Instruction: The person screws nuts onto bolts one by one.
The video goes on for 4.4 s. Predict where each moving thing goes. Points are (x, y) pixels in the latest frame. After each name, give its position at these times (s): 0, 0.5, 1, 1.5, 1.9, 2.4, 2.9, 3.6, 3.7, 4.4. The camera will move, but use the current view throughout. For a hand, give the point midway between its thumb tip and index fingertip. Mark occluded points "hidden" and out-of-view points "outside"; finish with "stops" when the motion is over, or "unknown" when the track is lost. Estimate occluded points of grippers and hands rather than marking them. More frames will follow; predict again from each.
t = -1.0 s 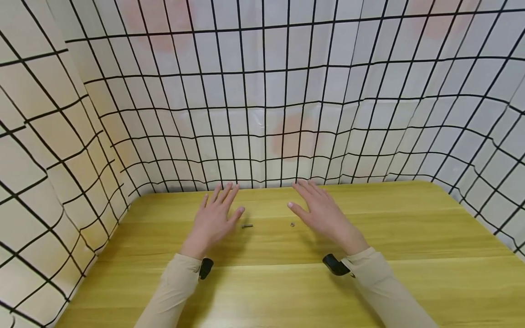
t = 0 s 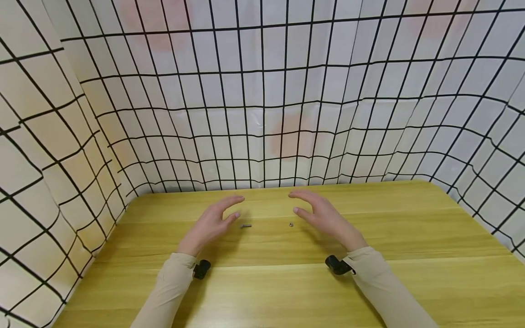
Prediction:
small metal bolt: (246, 226) (246, 226) (246, 226) (246, 226) (246, 226) (246, 225) (246, 226) (247, 223) (246, 221) (247, 212)
left hand: (253, 205) (253, 209) (253, 219) (253, 223) (254, 226) (254, 226) (254, 226) (253, 223) (252, 221) (253, 211)
right hand: (301, 201) (298, 205) (298, 211) (297, 218) (299, 221) stops

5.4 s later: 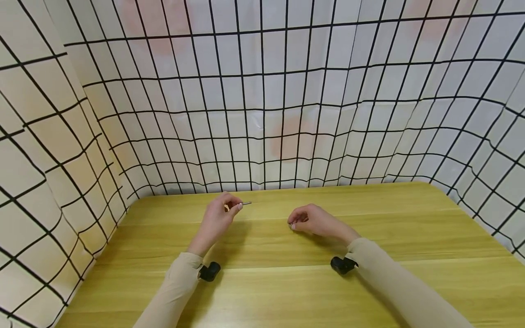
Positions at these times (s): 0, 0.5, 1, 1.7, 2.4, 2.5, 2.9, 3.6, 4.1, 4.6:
small metal bolt: (246, 203) (245, 201) (246, 198) (245, 194) (244, 190) (245, 190) (246, 189) (251, 187) stops
small metal nut: (290, 225) (289, 219) (286, 210) (283, 201) (282, 193) (281, 193) (280, 191) (276, 187) (274, 185) (272, 184)
left hand: (253, 204) (252, 202) (252, 198) (252, 193) (251, 187) (251, 187) (253, 187) (257, 186) stops
right hand: (299, 224) (298, 219) (295, 209) (292, 201) (291, 194) (290, 193) (289, 191) (286, 188) (283, 187) (281, 185)

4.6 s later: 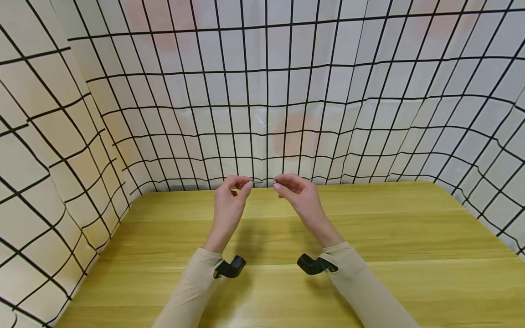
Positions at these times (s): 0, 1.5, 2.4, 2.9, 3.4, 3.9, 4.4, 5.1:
small metal bolt: (257, 182) (264, 186) (266, 187) (264, 185) (266, 187) stops
left hand: (263, 182) (270, 185) (272, 186) (269, 185) (274, 187) (271, 185) (271, 185) (274, 188)

